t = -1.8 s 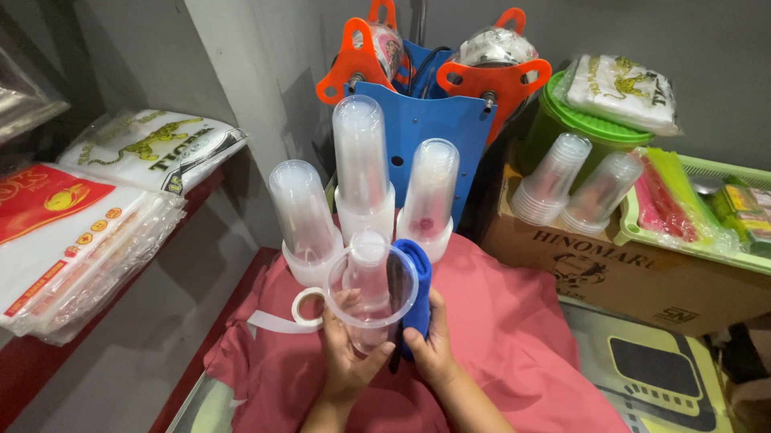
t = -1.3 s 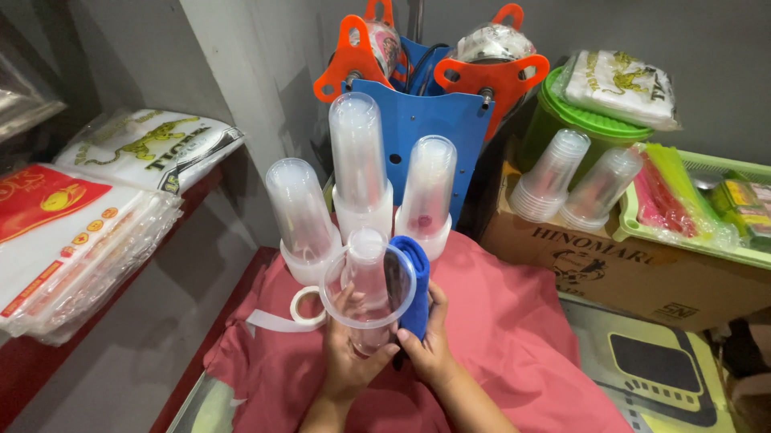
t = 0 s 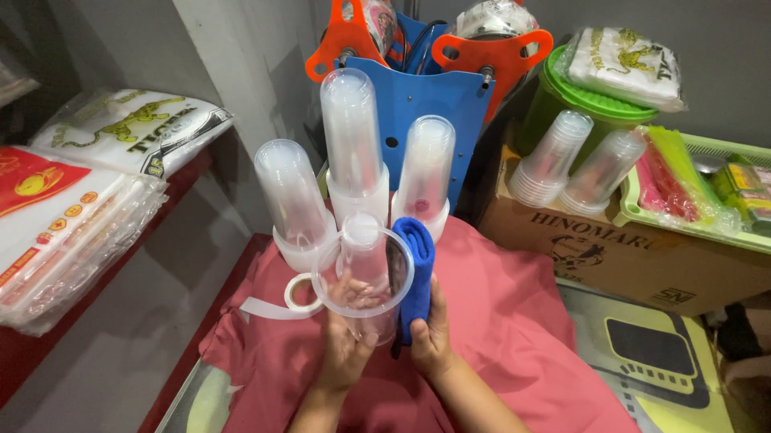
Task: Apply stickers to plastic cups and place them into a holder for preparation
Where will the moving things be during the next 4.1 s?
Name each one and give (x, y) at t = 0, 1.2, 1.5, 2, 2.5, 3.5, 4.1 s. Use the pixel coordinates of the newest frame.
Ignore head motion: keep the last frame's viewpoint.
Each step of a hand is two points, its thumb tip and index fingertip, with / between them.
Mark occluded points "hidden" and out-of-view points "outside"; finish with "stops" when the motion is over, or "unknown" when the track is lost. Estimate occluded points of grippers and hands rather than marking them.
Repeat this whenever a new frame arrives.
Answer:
clear plastic cup: (365, 286) (375, 277) (373, 279) (363, 281) (368, 280) (364, 280) (396, 288)
left hand: (373, 332)/(349, 269) (387, 338)/(367, 280) (393, 331)/(369, 284) (382, 346)/(343, 273) (393, 332)/(351, 270) (373, 329)/(348, 275) (396, 334)/(356, 278)
right hand: (420, 324)/(434, 279) (420, 331)/(437, 280) (427, 328)/(437, 282) (425, 333)/(432, 288) (417, 324)/(429, 282) (412, 323)/(422, 277) (423, 320)/(440, 264)

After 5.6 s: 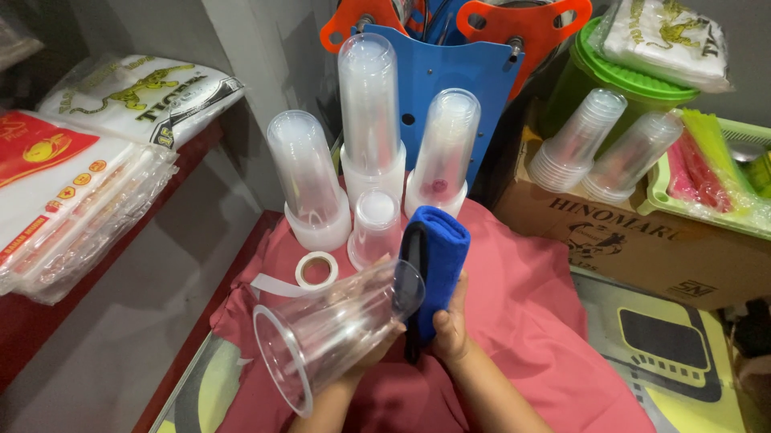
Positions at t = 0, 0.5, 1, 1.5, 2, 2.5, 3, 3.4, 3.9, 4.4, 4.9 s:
clear plastic cup: (337, 327) (329, 328) (341, 282) (383, 271) (383, 260) (386, 259) (386, 259) (400, 264) (382, 257) (381, 262) (383, 264)
rolled blue cloth with black trim: (435, 272) (419, 273) (421, 273) (437, 265) (432, 270) (433, 270) (436, 267) (443, 267) (439, 272) (437, 272) (435, 267)
left hand: (406, 330)/(383, 255) (398, 331)/(354, 268) (392, 323)/(369, 270) (398, 338)/(388, 277) (391, 317)/(371, 264) (392, 315)/(365, 253) (396, 310)/(362, 260) (412, 320)/(368, 259) (388, 311)/(350, 256) (400, 316)/(358, 252) (382, 308)/(342, 253)
right hand: (440, 314)/(447, 264) (425, 317)/(430, 266) (432, 311)/(433, 265) (446, 305)/(448, 260) (438, 313)/(445, 266) (429, 313)/(443, 262) (435, 309)/(448, 262) (452, 309)/(455, 260) (443, 307)/(464, 261) (442, 303)/(445, 255) (446, 295)/(444, 253)

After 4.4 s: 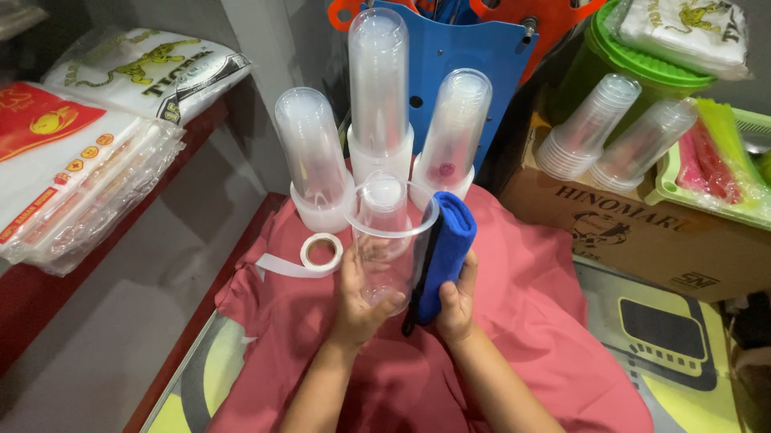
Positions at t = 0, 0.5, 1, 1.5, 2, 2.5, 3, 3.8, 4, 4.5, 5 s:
clear plastic cup: (387, 244) (388, 246) (390, 252) (391, 252) (393, 260) (393, 259) (388, 259) (409, 250) (404, 250) (402, 254) (388, 252)
rolled blue cloth with black trim: (443, 255) (441, 250) (441, 251) (441, 251) (436, 246) (438, 249) (434, 251) (454, 252) (453, 248) (445, 246) (423, 248)
left hand: (405, 298)/(363, 233) (387, 290)/(347, 234) (394, 304)/(361, 234) (389, 290)/(363, 235) (406, 309)/(372, 241) (397, 302)/(364, 241) (419, 305)/(352, 233) (410, 310)/(380, 242) (424, 316)/(373, 239) (415, 310)/(382, 247) (398, 305)/(360, 249)
right hand: (448, 287)/(452, 239) (452, 278)/(450, 236) (451, 280)/(450, 236) (448, 280)/(449, 240) (446, 277)/(448, 241) (448, 276)/(450, 236) (453, 284)/(445, 238) (463, 282)/(463, 248) (463, 286)/(458, 241) (455, 279)/(457, 253) (419, 294)/(432, 245)

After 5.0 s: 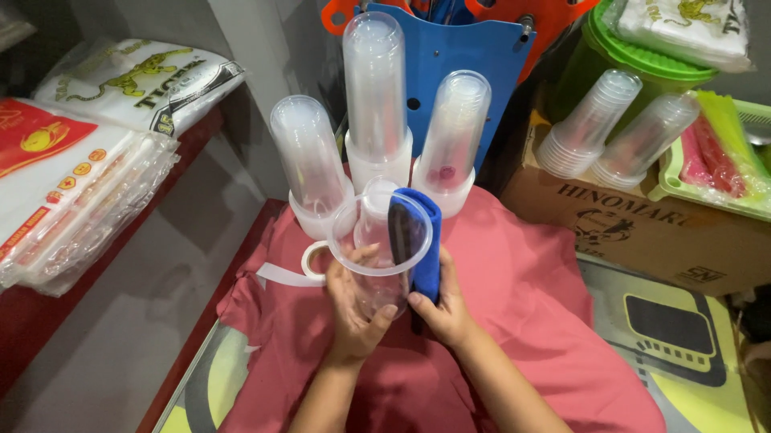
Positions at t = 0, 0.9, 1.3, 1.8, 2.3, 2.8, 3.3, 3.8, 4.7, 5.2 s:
clear plastic cup: (381, 254) (395, 256) (384, 254) (386, 259) (387, 250) (386, 252) (388, 261) (390, 257) (389, 252) (397, 260)
rolled blue cloth with black trim: (417, 249) (442, 248) (435, 252) (435, 251) (436, 254) (438, 254) (432, 258) (435, 257) (440, 253) (441, 253)
left hand: (392, 308)/(352, 252) (400, 312)/(371, 248) (392, 300)/(356, 244) (395, 312)/(370, 243) (377, 294)/(365, 245) (382, 297)/(357, 247) (389, 312)/(370, 249) (367, 301)/(371, 246) (360, 289)/(374, 245) (365, 303)/(385, 244)
right hand: (414, 295)/(426, 245) (423, 293)/(453, 255) (442, 295)/(444, 254) (441, 295)/(446, 253) (437, 295)/(444, 256) (437, 295)/(447, 256) (435, 296)/(442, 257) (436, 297)/(446, 254) (438, 295)/(449, 255) (440, 291)/(451, 252)

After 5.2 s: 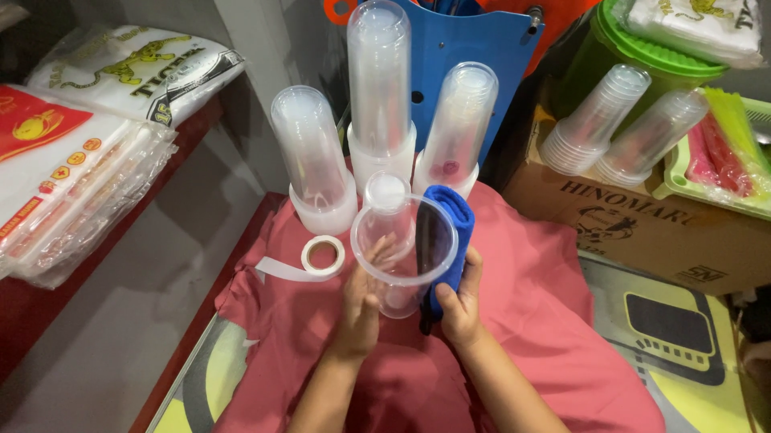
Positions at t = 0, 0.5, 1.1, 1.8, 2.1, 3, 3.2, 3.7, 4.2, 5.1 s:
clear plastic cup: (401, 256) (399, 260) (398, 261) (397, 255) (415, 254) (427, 269) (425, 265) (438, 284) (424, 284) (434, 282)
rolled blue cloth with black trim: (445, 249) (440, 249) (439, 250) (473, 250) (505, 247) (476, 273) (470, 263) (465, 280) (427, 293) (436, 281)
left hand: (368, 299)/(388, 239) (417, 317)/(380, 242) (429, 321)/(379, 241) (424, 310)/(363, 249) (420, 307)/(374, 248) (419, 313)/(380, 263) (410, 306)/(370, 266) (388, 298)/(385, 260) (343, 277)/(372, 274) (390, 295)/(363, 241)
right hand: (443, 288)/(455, 249) (440, 286)/(450, 250) (443, 287)/(452, 245) (482, 276)/(488, 236) (508, 277)/(526, 234) (530, 294)/(469, 259) (496, 277)/(475, 239) (543, 283)/(494, 264) (469, 325)/(455, 279) (475, 329)/(493, 264)

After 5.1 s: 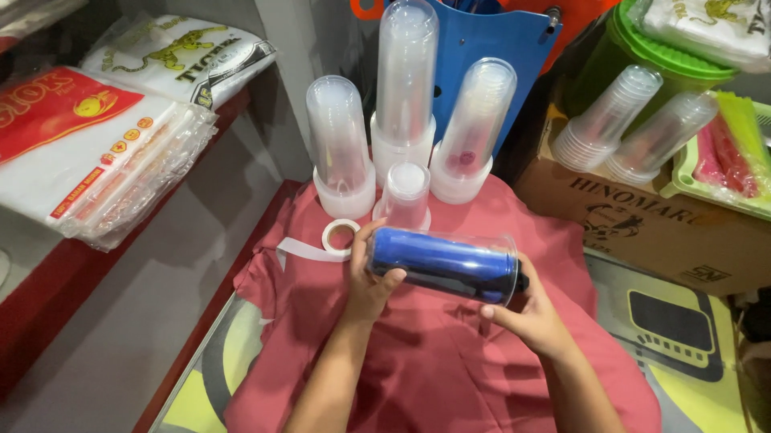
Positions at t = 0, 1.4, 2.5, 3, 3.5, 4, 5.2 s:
clear plastic cup: (446, 261) (434, 277) (429, 287) (433, 284) (428, 287) (431, 279) (408, 254)
rolled blue cloth with black trim: (446, 263) (432, 277) (418, 280) (428, 280) (416, 276) (428, 276) (416, 269)
left hand: (402, 271)/(378, 221) (378, 262)/(378, 215) (378, 279)/(378, 220) (395, 289)/(367, 211) (396, 281)/(389, 230) (407, 285)/(390, 231) (394, 271)/(367, 222)
right hand: (482, 310)/(503, 248) (459, 346)/(461, 274) (448, 329)/(438, 312) (451, 330)/(434, 276) (438, 329)/(443, 308) (446, 323)/(460, 284) (456, 329)/(450, 275)

